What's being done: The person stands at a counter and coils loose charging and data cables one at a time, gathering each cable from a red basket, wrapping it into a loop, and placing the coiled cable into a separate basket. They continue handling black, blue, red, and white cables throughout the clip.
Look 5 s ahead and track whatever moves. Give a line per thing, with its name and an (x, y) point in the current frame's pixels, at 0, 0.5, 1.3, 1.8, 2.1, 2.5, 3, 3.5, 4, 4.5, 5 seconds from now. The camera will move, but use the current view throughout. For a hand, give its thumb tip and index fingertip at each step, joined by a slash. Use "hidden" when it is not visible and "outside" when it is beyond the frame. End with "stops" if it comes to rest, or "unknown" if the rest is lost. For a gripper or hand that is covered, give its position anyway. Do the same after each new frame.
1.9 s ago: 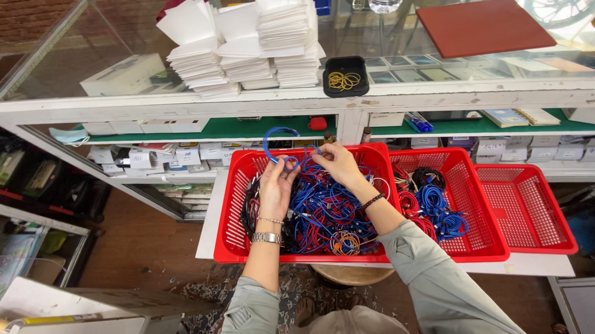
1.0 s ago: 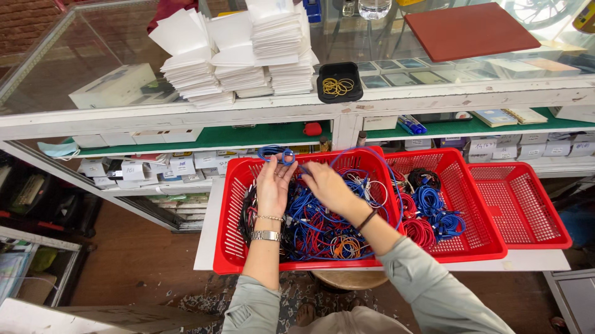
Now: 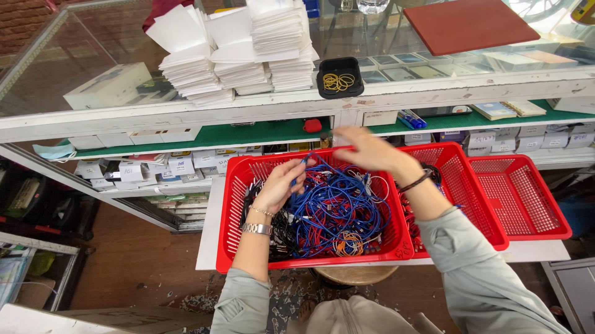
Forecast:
blue cable: (307, 165) (312, 147) (314, 158) (302, 130) (291, 131) (316, 142) (246, 159) (289, 148) (282, 151) (294, 163) (282, 133)
left hand: (304, 165)/(314, 163) (300, 157)/(311, 159) (304, 145)/(314, 152) (280, 109)/(291, 105) (272, 112)/(283, 111) (324, 147)/(316, 155) (223, 144)/(235, 151) (274, 127)/(283, 141) (271, 131)/(281, 130) (301, 170)/(293, 170) (259, 120)/(268, 121)
right hand: (337, 153)/(332, 141) (347, 128)/(343, 134) (330, 160)/(325, 171) (328, 188)/(323, 179) (336, 181)/(330, 194) (320, 164)/(316, 169) (377, 127)/(376, 137) (303, 157)/(298, 164) (313, 205)/(309, 195) (388, 139)/(381, 138) (314, 196)/(313, 197)

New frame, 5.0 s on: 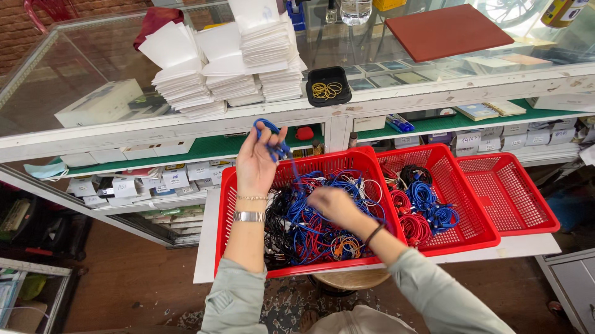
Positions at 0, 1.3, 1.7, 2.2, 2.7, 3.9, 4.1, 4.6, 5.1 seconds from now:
blue cable: (275, 141) (302, 159) (334, 171) (393, 177) (423, 203) (445, 215) stops
blue cable: hidden hidden hidden hidden hidden hidden (317, 190) (312, 186) (313, 162)
left hand: (252, 129)/(261, 130) (286, 140)/(297, 148) (325, 168)/(319, 186) (376, 157)/(374, 175) (418, 213)/(410, 214) (348, 177)/(350, 176) (303, 181)/(306, 182) (304, 176)/(310, 181) (302, 149)/(311, 149)
right hand: (310, 201)/(309, 203) (313, 187)/(306, 193) (343, 167)/(340, 164) (400, 184)/(388, 180) (437, 206)/(433, 198) (364, 179)/(361, 176) (336, 200)/(334, 201) (326, 204)/(327, 205) (324, 173)/(321, 174)

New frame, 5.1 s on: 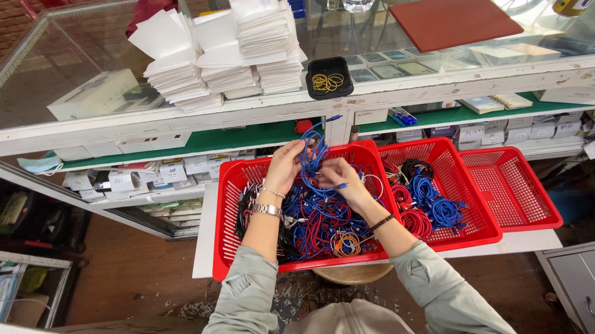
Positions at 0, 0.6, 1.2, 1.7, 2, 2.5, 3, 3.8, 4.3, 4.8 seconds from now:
blue cable: (313, 156) (323, 166) (321, 172) (361, 110) (344, 138) (324, 137) (320, 137) (297, 157) (325, 146) (290, 131)
left hand: (302, 143)/(311, 143) (298, 157)/(314, 169) (315, 158)/(315, 154) (310, 180)/(309, 180) (328, 142)/(329, 139) (330, 158)/(328, 164) (295, 147)/(300, 149) (285, 137)/(294, 138) (312, 154)/(315, 173) (301, 136)/(296, 133)
right hand: (324, 168)/(321, 169) (343, 146)/(337, 148) (333, 162)/(333, 165) (392, 89)/(389, 101) (350, 122)/(348, 130) (331, 120)/(327, 125) (361, 130)/(361, 122) (316, 193)/(315, 192) (340, 131)/(338, 134) (327, 173)/(326, 177)

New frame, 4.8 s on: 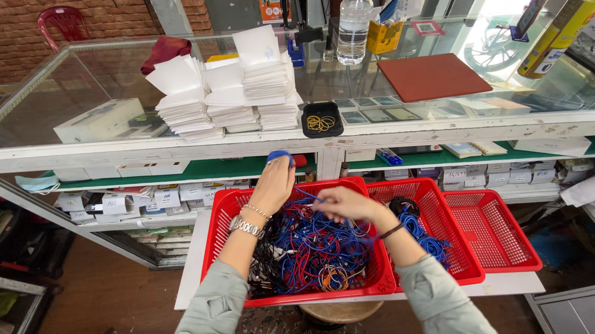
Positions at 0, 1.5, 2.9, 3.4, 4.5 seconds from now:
blue cable: (284, 164) (303, 196) (284, 181) (314, 206) (398, 221)
left hand: (294, 170)/(289, 167) (287, 199)/(276, 209) (280, 161)/(291, 166) (307, 186)/(297, 208) (381, 201)/(380, 210)
right hand: (317, 206)/(316, 211) (351, 196)/(346, 204) (292, 229)/(286, 227) (327, 207)/(317, 206) (399, 218)/(395, 213)

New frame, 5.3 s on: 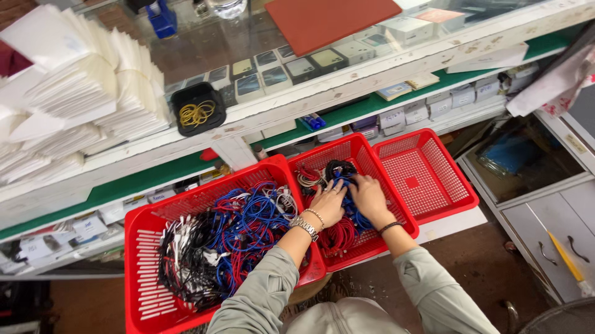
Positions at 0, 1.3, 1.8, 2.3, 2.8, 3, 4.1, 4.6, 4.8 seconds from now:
black cable: hidden hidden hidden hidden hidden hidden (226, 213) (234, 224) (233, 223)
left hand: (340, 209)/(345, 186) (275, 227)/(267, 223) (258, 230)/(251, 221) (247, 205)/(253, 214) (216, 201)/(212, 205) (238, 230)/(204, 215) (213, 228)/(219, 230) (232, 230)/(232, 223) (241, 235)/(243, 231)
right hand: (348, 181)/(351, 173) (266, 178)/(274, 171) (272, 250)/(280, 238) (262, 260)/(265, 250) (265, 249)/(289, 253) (239, 250)/(235, 240) (226, 218)/(233, 217) (235, 215)/(244, 215) (228, 212)/(239, 215)

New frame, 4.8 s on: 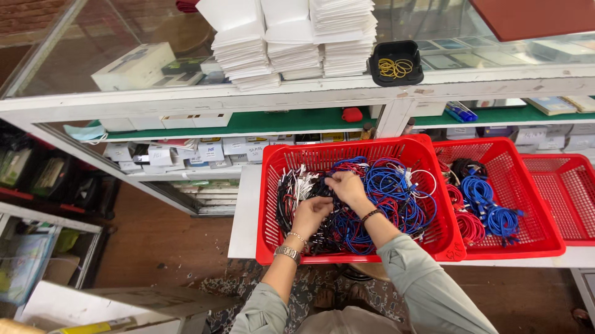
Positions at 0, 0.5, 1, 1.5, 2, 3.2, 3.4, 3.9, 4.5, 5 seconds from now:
black cable: (324, 190) (314, 172) (347, 132) (332, 154) (352, 149) (335, 184) (326, 178) (265, 144) (321, 166) (318, 179)
left hand: (330, 203)/(330, 201) (316, 142)/(325, 157) (308, 151)/(311, 142) (325, 151)/(320, 141) (333, 163)/(339, 174) (326, 151)/(342, 178) (315, 144)/(342, 167) (269, 144)/(283, 148) (287, 172)/(300, 173) (307, 165)/(321, 162)
right hand: (322, 179)/(329, 186) (323, 164)/(324, 160) (409, 101)/(400, 103) (340, 164)/(329, 159) (361, 135)/(350, 139) (338, 176)/(335, 170) (326, 172)/(325, 164) (331, 175)/(334, 175) (358, 147)/(346, 140) (337, 162)/(341, 162)

